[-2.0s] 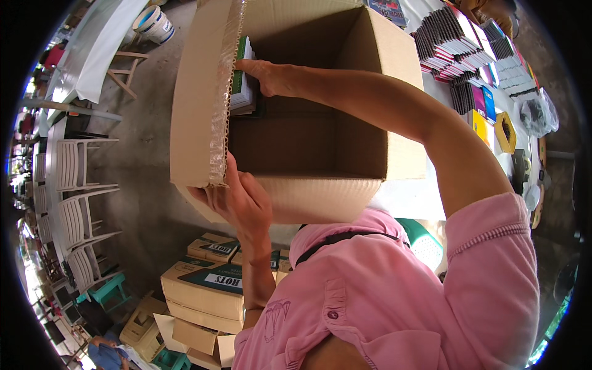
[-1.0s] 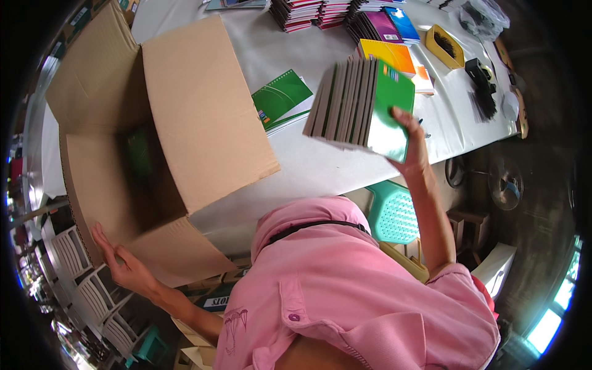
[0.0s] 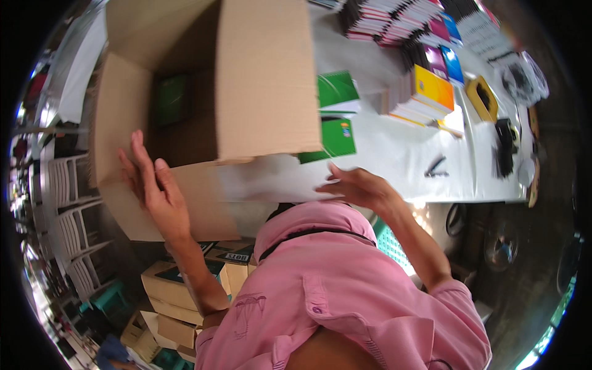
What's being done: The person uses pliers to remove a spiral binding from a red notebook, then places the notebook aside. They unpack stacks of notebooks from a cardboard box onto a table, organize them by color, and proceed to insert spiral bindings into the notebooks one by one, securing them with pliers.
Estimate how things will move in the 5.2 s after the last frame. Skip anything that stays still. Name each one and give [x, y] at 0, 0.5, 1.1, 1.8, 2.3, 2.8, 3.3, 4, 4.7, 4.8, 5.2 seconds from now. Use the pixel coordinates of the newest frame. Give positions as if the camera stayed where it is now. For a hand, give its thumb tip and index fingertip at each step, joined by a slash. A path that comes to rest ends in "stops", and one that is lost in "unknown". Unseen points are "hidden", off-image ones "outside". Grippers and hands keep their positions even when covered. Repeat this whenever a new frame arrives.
open cardboard box: [194, 106] [189, 113] [191, 112] [203, 104] [196, 102] [190, 92] [195, 79] [180, 75] [197, 14] [197, 10] [203, 1]
stack of green notebooks: [170, 100] [169, 98] [169, 80] [173, 47] [361, 101] [336, 112] [343, 115] stops
left hand: [155, 159]/[134, 133] [157, 160]/[132, 133] [172, 170]/[145, 132] [151, 168]/[129, 139] [135, 166]/[116, 139] [114, 208]/[84, 215] [185, 193]/[146, 129] [158, 175]/[164, 130] [162, 40]/[175, 10] [167, 34]/[178, 5] [180, 6]/outside
right hand: [337, 154]/[329, 169] [164, 80]/[180, 82] [169, 93]/[180, 92] [143, 37]/[155, 36] [369, 82]/[357, 75] [339, 100]/[352, 94] [342, 101]/[361, 95] [343, 108]/[356, 89] [372, 134]/[381, 122] [382, 142]/[391, 131] [400, 163]/[407, 155]

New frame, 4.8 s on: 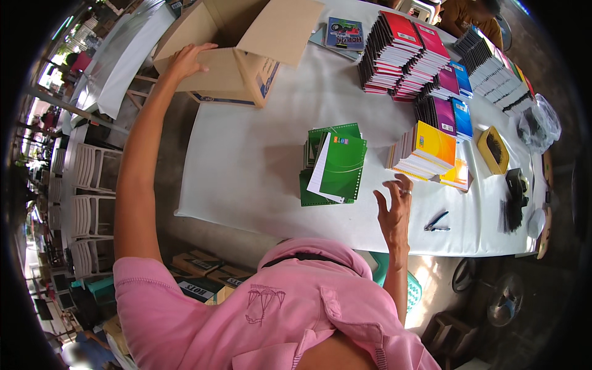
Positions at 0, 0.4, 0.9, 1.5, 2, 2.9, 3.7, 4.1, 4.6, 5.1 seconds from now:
open cardboard box: [231, 51] [238, 41] [236, 38] [237, 22] [244, 23] [251, 17] stops
left hand: [203, 70]/[214, 44] [216, 44]/[227, 19] [216, 37]/[225, 14] [205, 11]/outside [217, 19]/[226, 4] [271, 77]/[256, 46] [372, 194]/[366, 165] [369, 191]/[367, 175] [363, 170]/[358, 157] [369, 157]/[362, 152]
right hand: [378, 193]/[386, 183] [396, 214]/[403, 207] [390, 222]/[396, 213] [386, 234]/[393, 224] [386, 233]/[391, 223] [401, 264]/[404, 264] [387, 274]/[391, 266] [407, 273]/[409, 268] [449, 246]/[450, 234] [465, 198]/[469, 189]

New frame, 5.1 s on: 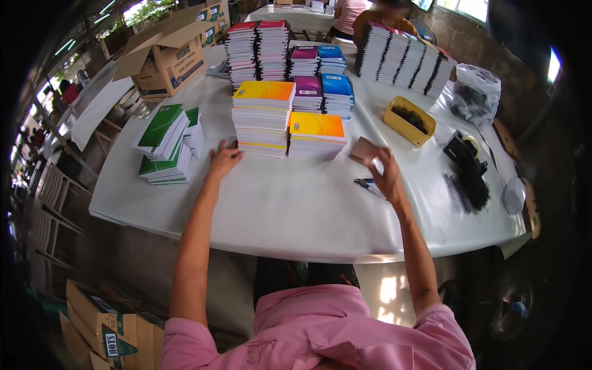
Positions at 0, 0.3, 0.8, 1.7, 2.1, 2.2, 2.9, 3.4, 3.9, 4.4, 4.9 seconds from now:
small stack of yellow-orange notebooks: [265, 92] [265, 92] [266, 96] [287, 91] [319, 117] [319, 115] [312, 116] stops
thick stack of yellow-orange notebooks: hidden hidden hidden [263, 110] [263, 110] [263, 110] [268, 108] [251, 114] [253, 116] [245, 117] [257, 118]
left hand: [240, 157]/[236, 156] [242, 159]/[239, 158] [244, 162]/[242, 157] [226, 121]/[242, 107] [255, 116]/[255, 92] [261, 121]/[260, 96] [256, 130]/[261, 92] [239, 125]/[207, 107] [224, 119]/[226, 125] [230, 120]/[215, 117] [254, 117]/[253, 109]
right hand: [356, 163]/[362, 152] [289, 84]/[298, 101] [285, 90]/[295, 98] [305, 91]/[308, 91] [335, 116]/[346, 118] [332, 116]/[343, 120] [270, 95]/[278, 94] [256, 97]/[267, 101] [253, 92]/[265, 106] [237, 104]/[246, 116] [275, 96]/[256, 105]

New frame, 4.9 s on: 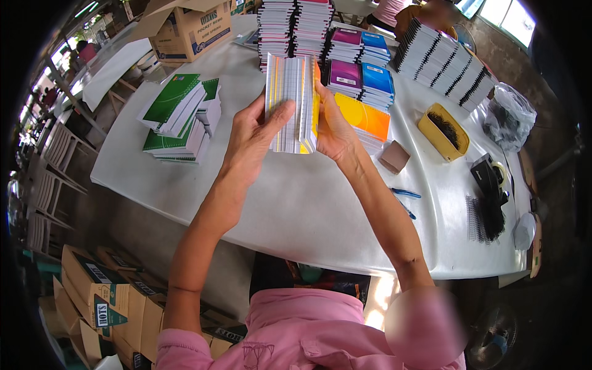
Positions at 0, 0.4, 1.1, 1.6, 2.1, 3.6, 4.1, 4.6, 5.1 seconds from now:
thick stack of yellow-orange notebooks: [292, 104] [302, 111] [380, 92] [329, 74] [292, 91] [292, 93] [293, 97] [282, 95] [282, 97]
left hand: [291, 104]/[289, 92] [291, 109]/[294, 98] [369, 116]/[340, 76] [298, 59]/[300, 61] [265, 79]/[260, 89] [292, 113]/[297, 85] [294, 89]/[298, 70] [330, 87]/[320, 58] [266, 90]/[258, 96]
right hand: [317, 81]/[291, 87] [337, 92]/[312, 93] [408, 85]/[391, 72] [365, 72]/[365, 83] [305, 82]/[323, 86] [369, 110]/[378, 116] [377, 106]/[391, 112] [396, 122]/[397, 113] [383, 197]/[391, 184]

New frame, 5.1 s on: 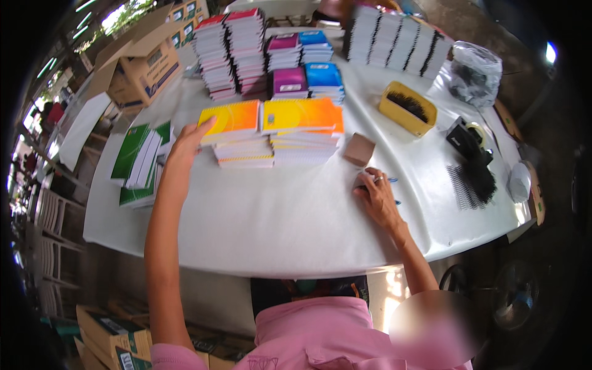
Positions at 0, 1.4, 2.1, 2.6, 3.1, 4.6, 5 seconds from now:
stack of green notebooks: [139, 194] [139, 194] [139, 194] [139, 194] [125, 197] [127, 192] [127, 192]
stack of green notebooks: [136, 156] [136, 156] [136, 156] [136, 156] [119, 159] [112, 162] [112, 162]
stack of green notebooks: [165, 137] [165, 137] [165, 137] [165, 141] [149, 144] [144, 154] [144, 154]
single yellow-orange notebook: [229, 117] [248, 162] [316, 204] [318, 206] [317, 207] [310, 222] [312, 218]
left hand: [211, 120]/[208, 127] [217, 173]/[220, 149] [208, 199]/[199, 180] [180, 180]/[179, 170] [163, 176]/[164, 164] [312, 221]/[318, 189] [315, 217]/[319, 186]
right hand: [353, 193]/[358, 177] [325, 198]/[331, 169] [329, 208]/[330, 204] [330, 211]/[332, 206] [328, 212]/[330, 207] [447, 165]/[453, 163] [451, 160]/[453, 157]

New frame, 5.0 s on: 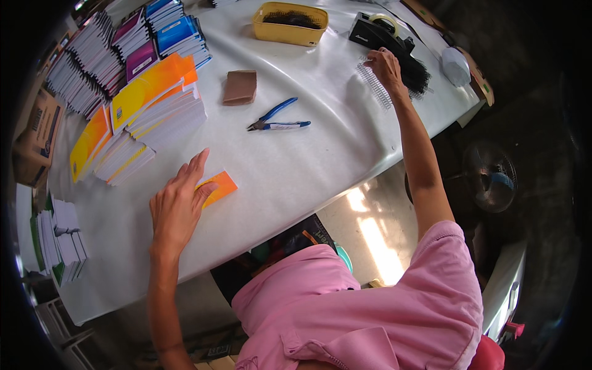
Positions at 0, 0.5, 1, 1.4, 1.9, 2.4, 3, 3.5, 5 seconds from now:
single yellow-orange notebook: [211, 190] [211, 188] [211, 188] [213, 189] [209, 203] [209, 196] [209, 188] [205, 188] [206, 183]
black spiral binding coil: [372, 81] [245, 152] [251, 153] [252, 156] [259, 180] [248, 175] [245, 162] [236, 159] [206, 178]
small brown pad: [240, 88] [240, 88] [240, 88] [240, 88] [240, 88] [220, 171] [218, 160] [209, 161] [188, 168]
left hand: [214, 186]/[203, 151] [217, 180]/[210, 149] [218, 179]/[209, 151] [222, 179]/[211, 148] [219, 204]/[210, 170] [217, 198]/[198, 174] [218, 187]/[195, 156] [204, 190]/[183, 160] [198, 184]/[156, 156]
right hand: [367, 60]/[368, 57] [243, 158]/[231, 152] [246, 162]/[237, 160] [240, 164]/[237, 155] [240, 103]/[243, 86] [231, 162]/[226, 163] [225, 158]/[223, 156] [212, 151]/[215, 155] [184, 160]/[195, 158]

